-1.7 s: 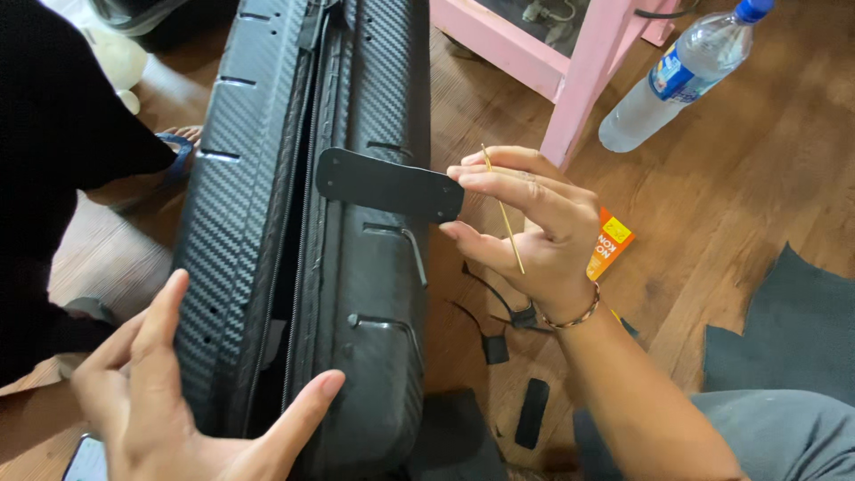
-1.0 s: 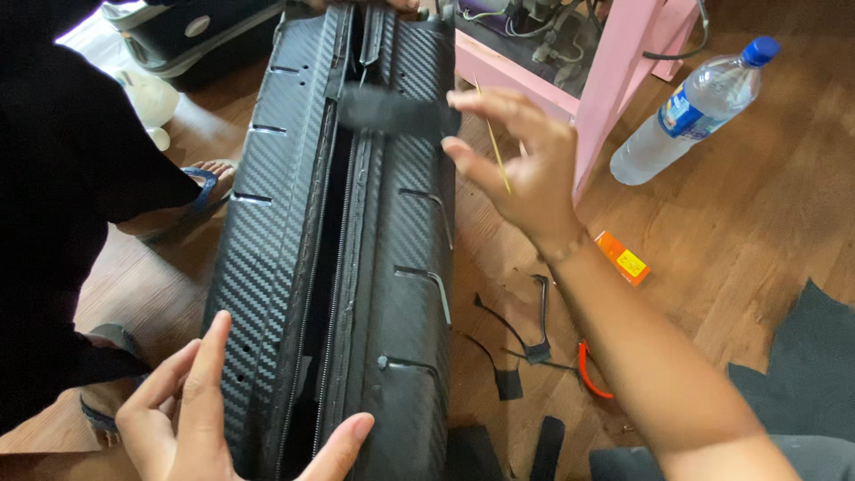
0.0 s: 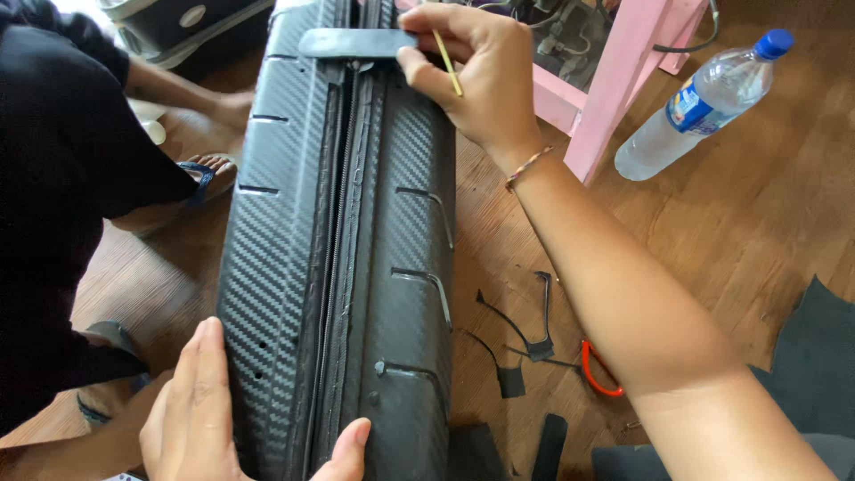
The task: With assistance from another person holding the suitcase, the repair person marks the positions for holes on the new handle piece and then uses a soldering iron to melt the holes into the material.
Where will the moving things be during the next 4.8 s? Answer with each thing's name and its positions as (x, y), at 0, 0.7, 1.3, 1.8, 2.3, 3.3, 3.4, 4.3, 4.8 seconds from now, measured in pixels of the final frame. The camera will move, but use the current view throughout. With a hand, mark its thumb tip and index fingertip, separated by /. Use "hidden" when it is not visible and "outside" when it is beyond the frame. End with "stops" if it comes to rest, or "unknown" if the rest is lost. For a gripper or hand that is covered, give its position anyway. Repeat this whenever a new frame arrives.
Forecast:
black hard-shell suitcase: (342, 247) (334, 252) (336, 250) (338, 252) (337, 251) (352, 293) (360, 289) (395, 188) (415, 87)
black rounded strip with dot marks: (357, 43) (351, 53) (346, 64) (346, 63) (354, 61) (571, 344) stops
thin yellowish marking stick: (448, 61) (443, 65) (440, 70) (438, 71) (451, 69) (628, 314) (629, 300) (550, 218) hidden
left hand: (313, 423)/(203, 326) (302, 430)/(199, 329) (230, 411)/(206, 328) (263, 411)/(210, 329) (362, 420)/(204, 325) (349, 379)/(221, 313) (354, 396)/(236, 323) (407, 373)/(331, 301) (483, 197)/(408, 136)
right hand: (408, 51)/(402, 25) (401, 68)/(391, 35) (392, 76)/(388, 47) (392, 85)/(390, 52) (404, 71)/(412, 44) (609, 319)/(606, 305) (605, 302)/(603, 297) (476, 284)/(500, 157) unknown

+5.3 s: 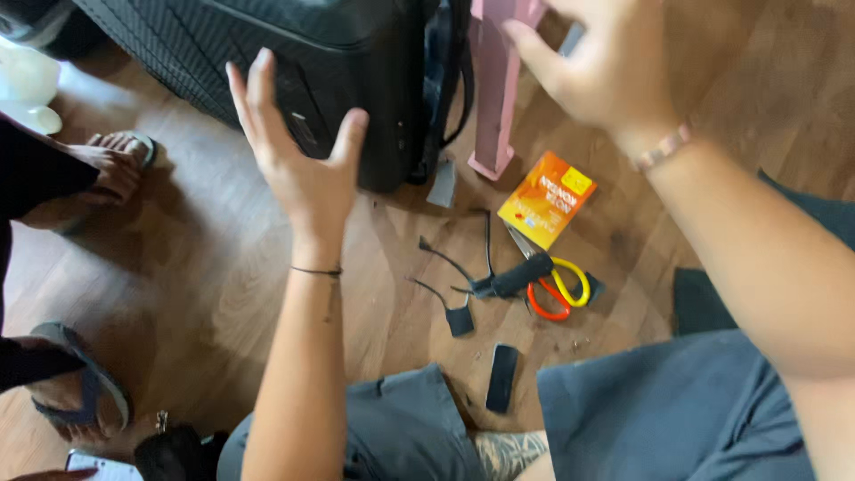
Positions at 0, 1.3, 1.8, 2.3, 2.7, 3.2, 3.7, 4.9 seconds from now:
black hard-shell suitcase: (287, 73) (315, 44) outside (297, 235) stops
black rounded strip with dot marks: (520, 275) (520, 275) (514, 276) (502, 240) (500, 259) (474, 299) (414, 304) (474, 356)
shorter plain black rounded strip: (501, 378) (501, 378) (501, 378) (501, 378) (501, 378) (501, 378) (505, 386) (505, 326)
thin yellowish marking stick: hidden hidden hidden hidden hidden (547, 282) (479, 357) (558, 316)
left hand: (355, 104)/(267, 60) (221, 39)/outside (277, 1)/outside (317, 196)/(263, 144) (305, 254)/(239, 223) (470, 308)/(467, 299) (421, 312)/(414, 284) (469, 348)/(475, 322)
right hand: (505, 25)/(546, 36) (548, 275)/(542, 264) (537, 260)/(537, 256) (528, 251)/(520, 231) (533, 276)/(511, 245) (516, 355)/(490, 295) (509, 361)/(499, 363) (519, 358)/(513, 339)

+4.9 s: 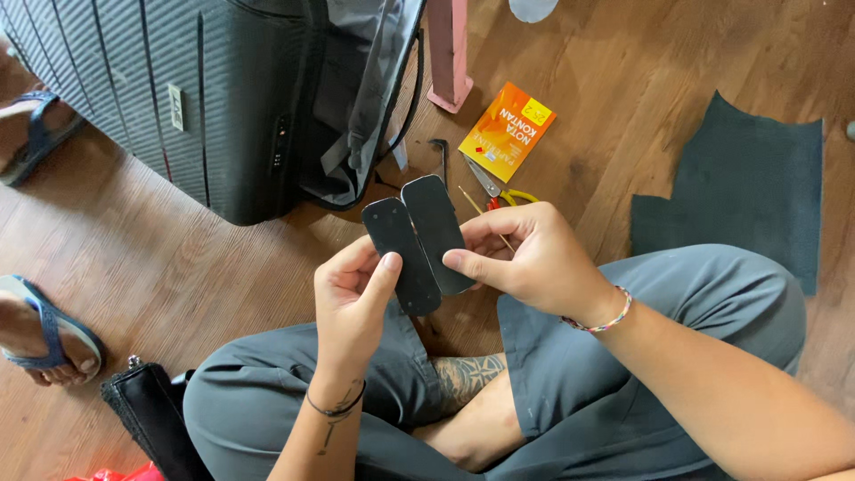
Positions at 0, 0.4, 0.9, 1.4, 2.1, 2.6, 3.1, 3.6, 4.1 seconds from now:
black rounded strip with dot marks: (401, 257) (401, 256) (419, 252) (415, 258) (413, 262) (413, 264) (410, 264) stops
shorter plain black rounded strip: (438, 234) (436, 234) (427, 258) (453, 243) (450, 248) (450, 248) (447, 248) stops
left hand: (399, 252)/(407, 230) (395, 253)/(403, 231) (415, 262)/(422, 240) (409, 260)/(417, 236) (412, 262)/(419, 240) (412, 263)/(421, 251) (415, 264)/(422, 254) (422, 258)/(427, 250) (420, 257)/(425, 247)
right hand: (448, 260)/(446, 246) (446, 260)/(446, 241) (432, 260)/(438, 230) (457, 235)/(459, 232) (451, 246)/(454, 240) (453, 242)/(458, 239) (449, 245)/(452, 243) stops

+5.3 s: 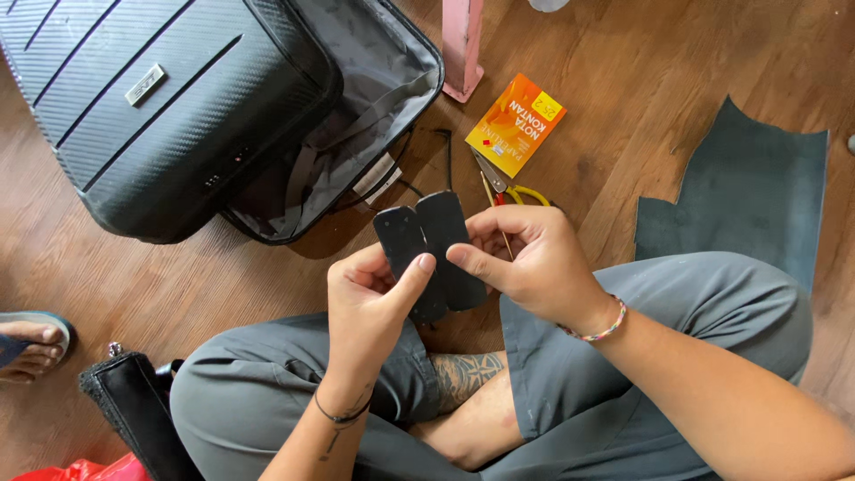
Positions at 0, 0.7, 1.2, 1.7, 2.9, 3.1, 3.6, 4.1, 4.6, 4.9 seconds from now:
black rounded strip with dot marks: (409, 263) (396, 255) (401, 223) (397, 225) (408, 269) (422, 283) (430, 286) (436, 292) (439, 289) (462, 306)
shorter plain black rounded strip: (452, 250) (432, 245) (429, 216) (426, 216) (425, 239) stops
thin yellowish marking stick: (497, 216) (547, 180) (543, 158) (497, 191) (524, 229) (514, 241) (508, 232) (505, 250) (495, 250) (518, 235)
left hand: (437, 251)/(436, 251) (418, 243)/(420, 242) (420, 211)/(415, 212) (418, 210)/(415, 210) (420, 251)/(432, 245) (439, 263)/(449, 268) (447, 268)/(457, 271) (455, 275)/(457, 291) (457, 277)/(428, 311) (478, 295)/(446, 322)
right hand: (453, 251)/(456, 245) (547, 229)/(497, 145) (512, 152)/(485, 169) (462, 191)/(457, 188) (483, 233)/(468, 226) (473, 247)/(463, 238) (460, 242)/(454, 213) (451, 227)/(455, 245) (431, 257)/(441, 255) (455, 215)/(466, 252)

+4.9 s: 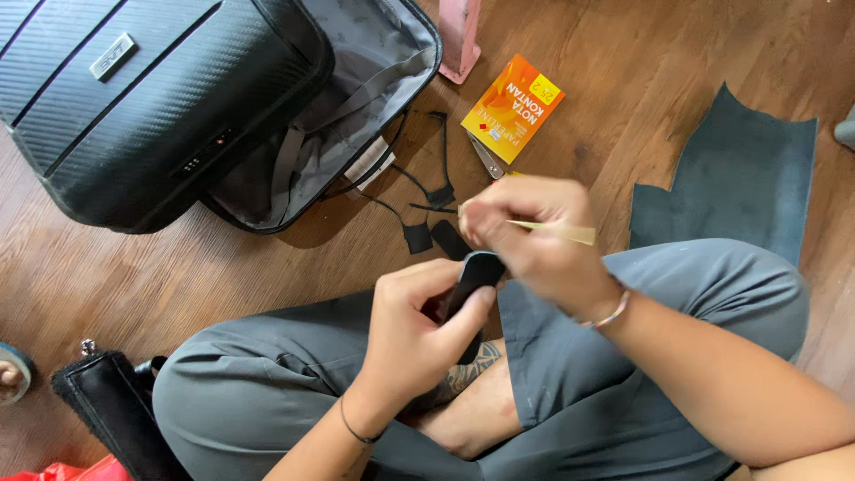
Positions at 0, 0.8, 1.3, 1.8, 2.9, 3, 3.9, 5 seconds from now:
black rounded strip with dot marks: (470, 302) (453, 293) (453, 298) (452, 297) (451, 296) (451, 297) (450, 295) (437, 288)
thin yellowish marking stick: (534, 227) (535, 247) (528, 245) (524, 245) (522, 240) (521, 244) (522, 241) (528, 242)
left hand: (488, 290)/(454, 320) (455, 261)/(445, 300) (456, 264)/(435, 306) (454, 263)/(439, 305) (454, 263)/(442, 303) (453, 260)/(430, 305) (452, 260)/(426, 305) (435, 252)/(420, 297)
right hand: (467, 206)/(476, 245) (482, 251)/(472, 241) (478, 253)/(468, 246) (471, 250)/(464, 246) (470, 245)/(460, 244) stops

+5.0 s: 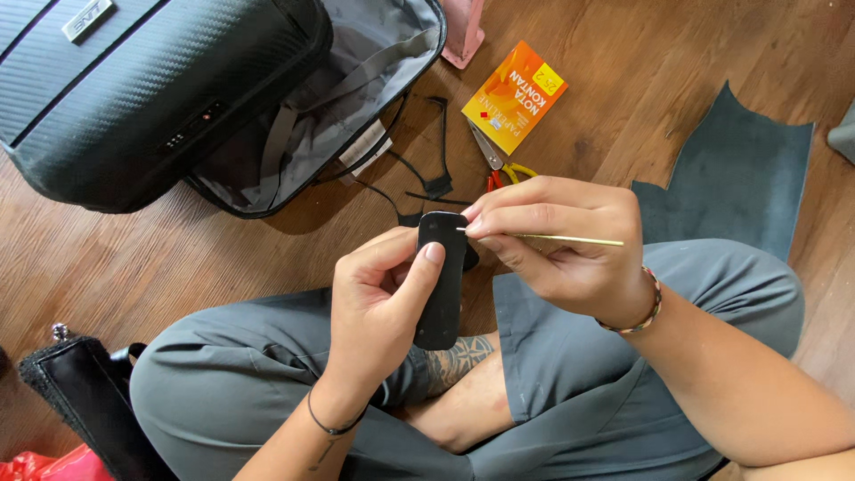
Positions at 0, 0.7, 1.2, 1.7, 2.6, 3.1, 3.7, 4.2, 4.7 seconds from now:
black rounded strip with dot marks: (440, 281) (438, 281) (438, 282) (439, 282) (407, 224) (397, 205) stops
thin yellowish marking stick: (541, 237) (536, 236) (536, 236) (539, 235) (511, 240) (532, 229) (511, 246) (502, 267) (495, 263)
left hand: (439, 243)/(421, 290) (438, 244)/(439, 278) (438, 244)/(442, 279) (439, 244)/(437, 281) (386, 210)/(414, 185) (402, 214)/(423, 232) (398, 216)/(420, 207) (406, 216)/(419, 245) (406, 219)/(410, 251)
right hand: (482, 235)/(475, 231) (478, 231)/(471, 230) (479, 233)/(473, 229) (483, 230)/(476, 229) (454, 265)/(455, 230) (496, 231)/(464, 219) (468, 253)/(451, 241) (449, 273)/(438, 257) (444, 265)/(437, 253)

